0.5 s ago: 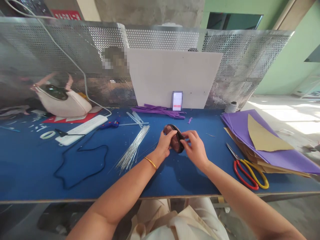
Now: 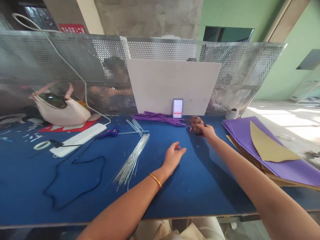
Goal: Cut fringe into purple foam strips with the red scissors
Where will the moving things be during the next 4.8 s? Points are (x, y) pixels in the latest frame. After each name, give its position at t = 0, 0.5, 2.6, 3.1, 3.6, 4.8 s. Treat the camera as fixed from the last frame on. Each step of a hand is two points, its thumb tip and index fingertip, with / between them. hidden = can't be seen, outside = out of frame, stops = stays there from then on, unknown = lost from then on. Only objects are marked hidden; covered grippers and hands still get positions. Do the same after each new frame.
brown checkered glasses case: (197, 125) (202, 118) stops
bunch of long purple foam strips: (159, 119) (159, 119) (157, 118) (158, 118) (156, 120) (155, 132)
left hand: (185, 148)/(180, 143) (189, 156)/(187, 150) (182, 153)/(185, 152) stops
right hand: (196, 126)/(197, 126) (203, 118)/(203, 116) (161, 119)/(162, 116) (161, 119)/(161, 117) (160, 120)/(161, 116) (165, 121)/(166, 117)

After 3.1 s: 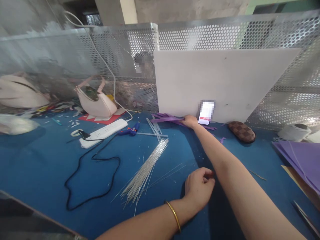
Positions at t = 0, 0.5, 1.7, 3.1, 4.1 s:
bunch of long purple foam strips: (179, 121) (177, 122) (174, 136) (184, 149) (211, 188)
bunch of short purple foam strips: hidden hidden (173, 119) (178, 140) (178, 140)
left hand: (212, 182)/(215, 177) (212, 180)/(215, 176) (212, 180)/(215, 176) (206, 161)/(209, 161) (219, 214)/(216, 210)
right hand: (183, 122)/(184, 119) (183, 124)/(184, 119) (187, 125)/(189, 121) (205, 161)/(207, 155) (244, 212)/(245, 200)

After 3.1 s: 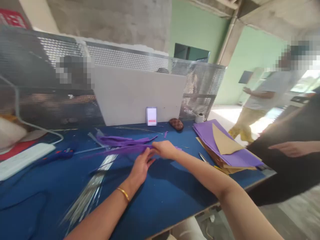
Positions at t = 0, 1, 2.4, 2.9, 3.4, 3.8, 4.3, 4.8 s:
red and yellow scissors: (205, 160) (205, 160) (205, 160) (205, 160) (205, 160) (212, 172) (225, 170) (187, 144)
bunch of long purple foam strips: (134, 149) (159, 169) (148, 172) (148, 172) (153, 172) (147, 176) (147, 176) (141, 176)
bunch of short purple foam strips: (125, 141) (125, 141) (132, 126) (138, 125) (135, 129) stops
left hand: (150, 150)/(153, 150) (156, 175)/(157, 177) (127, 127)/(126, 123) (140, 128)/(139, 124) (162, 172)/(160, 170) (164, 177)/(163, 171) (169, 177)/(167, 174) (164, 171)/(166, 170)
right hand: (152, 152)/(153, 147) (178, 171)/(178, 165) (195, 188)/(197, 196) (183, 185)/(187, 192) (221, 181)/(223, 182) (218, 179)/(219, 175) (215, 176)/(212, 163) (178, 151)/(180, 140)

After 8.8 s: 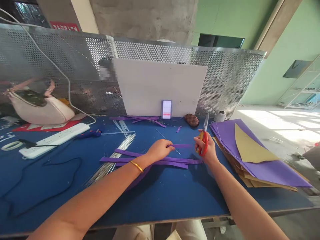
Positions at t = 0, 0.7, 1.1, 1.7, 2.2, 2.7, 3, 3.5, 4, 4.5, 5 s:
red and yellow scissors: (205, 137) (195, 144) (198, 143) (192, 145) (179, 145) (181, 148) (185, 144) (182, 147) (181, 147) (178, 150) (175, 155)
single long purple foam strip: (173, 147) (171, 153) (168, 149) (148, 153) (164, 151) (166, 155) (164, 152) (151, 151) (168, 149) (162, 141) (158, 137)
left hand: (174, 148)/(174, 152) (176, 156)/(176, 158) (169, 150)/(168, 157) unknown
right hand: (195, 139)/(198, 132) (184, 149)/(186, 140) (186, 146)/(190, 138) (182, 149)/(185, 141) (168, 149)/(174, 140) (170, 153)/(175, 143) (174, 148)/(180, 141) (172, 149)/(177, 142) (170, 153)/(175, 143) (169, 154)/(171, 147) (168, 161)/(169, 151)

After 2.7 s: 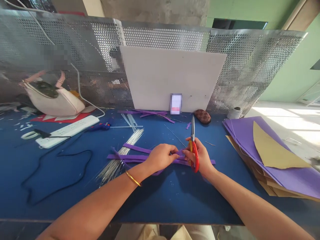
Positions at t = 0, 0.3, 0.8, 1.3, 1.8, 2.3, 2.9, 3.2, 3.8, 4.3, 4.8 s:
red and yellow scissors: (194, 147) (198, 143) (195, 145) (195, 146) (191, 149) (187, 154) stops
single long purple foam strip: (178, 154) (176, 150) (162, 148) (180, 148) (174, 139) (171, 134) stops
left hand: (179, 155)/(179, 158) (170, 151)/(171, 153) (165, 140)/(159, 144) (181, 150)/(180, 155) (178, 139)/(177, 142) (174, 135)/(173, 136) stops
right hand: (182, 152)/(187, 141) (187, 146)/(192, 138) (184, 148)/(189, 140) (182, 152)/(187, 141) (182, 152)/(183, 145) (179, 160)/(181, 149) (178, 159)/(181, 150) (178, 159)/(180, 150) (178, 160)/(180, 153) (178, 160)/(180, 155) (178, 159)/(181, 148)

